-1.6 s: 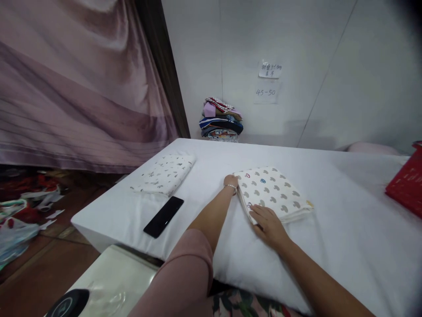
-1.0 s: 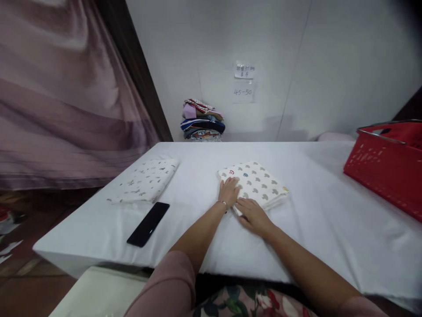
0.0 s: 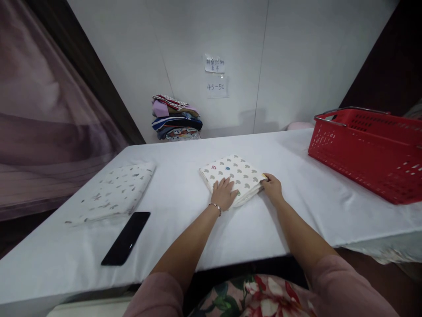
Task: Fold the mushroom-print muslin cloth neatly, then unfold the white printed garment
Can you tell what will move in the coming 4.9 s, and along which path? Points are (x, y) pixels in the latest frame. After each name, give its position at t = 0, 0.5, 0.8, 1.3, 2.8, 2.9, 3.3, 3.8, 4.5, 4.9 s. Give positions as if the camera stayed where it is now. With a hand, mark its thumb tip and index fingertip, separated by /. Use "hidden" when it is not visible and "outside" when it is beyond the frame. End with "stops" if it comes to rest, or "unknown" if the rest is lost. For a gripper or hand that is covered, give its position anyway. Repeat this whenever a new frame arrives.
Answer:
left hand: (237, 190)/(235, 183) (237, 190)/(235, 183) (245, 194)/(244, 184) (246, 198)/(245, 186) (231, 198)/(223, 189) (241, 203)/(235, 192) (209, 193)/(209, 187) (204, 183)/(205, 178) (204, 184)/(204, 180) (206, 186)/(208, 185)
right hand: (263, 180)/(261, 175) (263, 181)/(262, 175) (263, 181)/(261, 174) (261, 179)/(259, 170) (252, 178)/(253, 172) unknown

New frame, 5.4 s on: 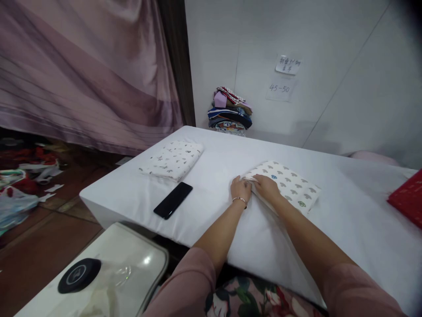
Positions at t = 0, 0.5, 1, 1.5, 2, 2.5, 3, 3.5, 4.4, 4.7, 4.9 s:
right hand: (256, 181)/(252, 179) (257, 182)/(252, 180) (257, 182)/(252, 180) (257, 182)/(253, 180) (258, 182)/(253, 180) (259, 178)/(255, 180) (260, 178)/(261, 173) (260, 170)/(262, 168) (267, 191)/(266, 183) (282, 208)/(275, 194) (287, 203)/(278, 195)

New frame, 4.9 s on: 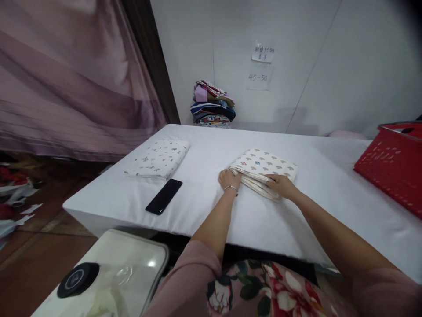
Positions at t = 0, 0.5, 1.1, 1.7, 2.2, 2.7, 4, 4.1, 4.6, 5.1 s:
left hand: (239, 173)/(235, 175) (252, 182)/(253, 182) (250, 184)/(249, 186) (262, 187)/(261, 188) (267, 191)/(268, 190) (268, 196)/(267, 195) (237, 166)/(234, 163) (238, 168)/(233, 163) (252, 182)/(249, 173) (256, 186)/(257, 186)
right hand: (269, 183)/(261, 177) (268, 183)/(261, 178) (267, 187)/(258, 184) (273, 189)/(260, 177) (273, 190)/(261, 181) (272, 194)/(261, 183) (266, 198)/(261, 186) (267, 198)/(261, 186) (287, 196)/(279, 187) (279, 189)/(274, 188)

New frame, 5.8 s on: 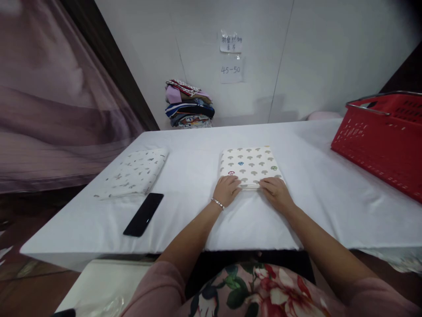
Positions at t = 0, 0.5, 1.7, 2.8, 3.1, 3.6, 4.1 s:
left hand: (240, 188)/(242, 183) (240, 185)/(243, 183) (251, 193)/(254, 181) (236, 174)/(232, 165) (237, 175)/(232, 165) (240, 155)/(232, 149) (239, 157)/(232, 151)
right hand: (263, 188)/(257, 184) (261, 185)/(256, 183) (256, 171)/(255, 163) (251, 159)/(256, 151) stops

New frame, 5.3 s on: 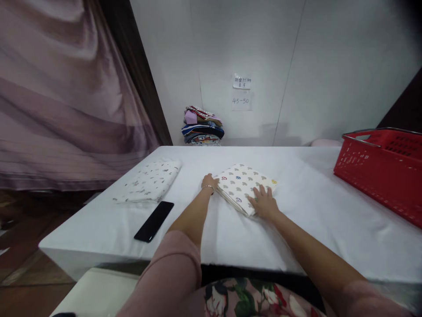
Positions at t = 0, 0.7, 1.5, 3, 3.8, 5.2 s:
left hand: (219, 179)/(214, 173) (248, 201)/(248, 194) (254, 207)/(256, 203) (252, 204)/(255, 202) (257, 213)/(261, 206) (272, 226)/(270, 213)

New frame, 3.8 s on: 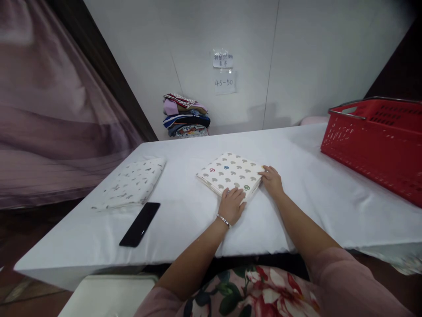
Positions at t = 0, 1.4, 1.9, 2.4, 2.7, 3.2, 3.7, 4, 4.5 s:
left hand: (245, 203)/(248, 195) (259, 213)/(257, 201) (203, 175)/(198, 173) (210, 184)/(206, 185) (210, 184)/(204, 182) (219, 192)/(222, 188) (219, 191)/(224, 189) (219, 194)/(223, 191) (220, 195)/(223, 190)
right hand: (264, 176)/(258, 173) (252, 179)/(250, 174) (253, 177)/(253, 172) (252, 171)/(252, 166) (240, 191)/(238, 183) (239, 197)/(236, 193) (240, 197)/(236, 195) (239, 201)/(235, 197) (239, 200)/(235, 196)

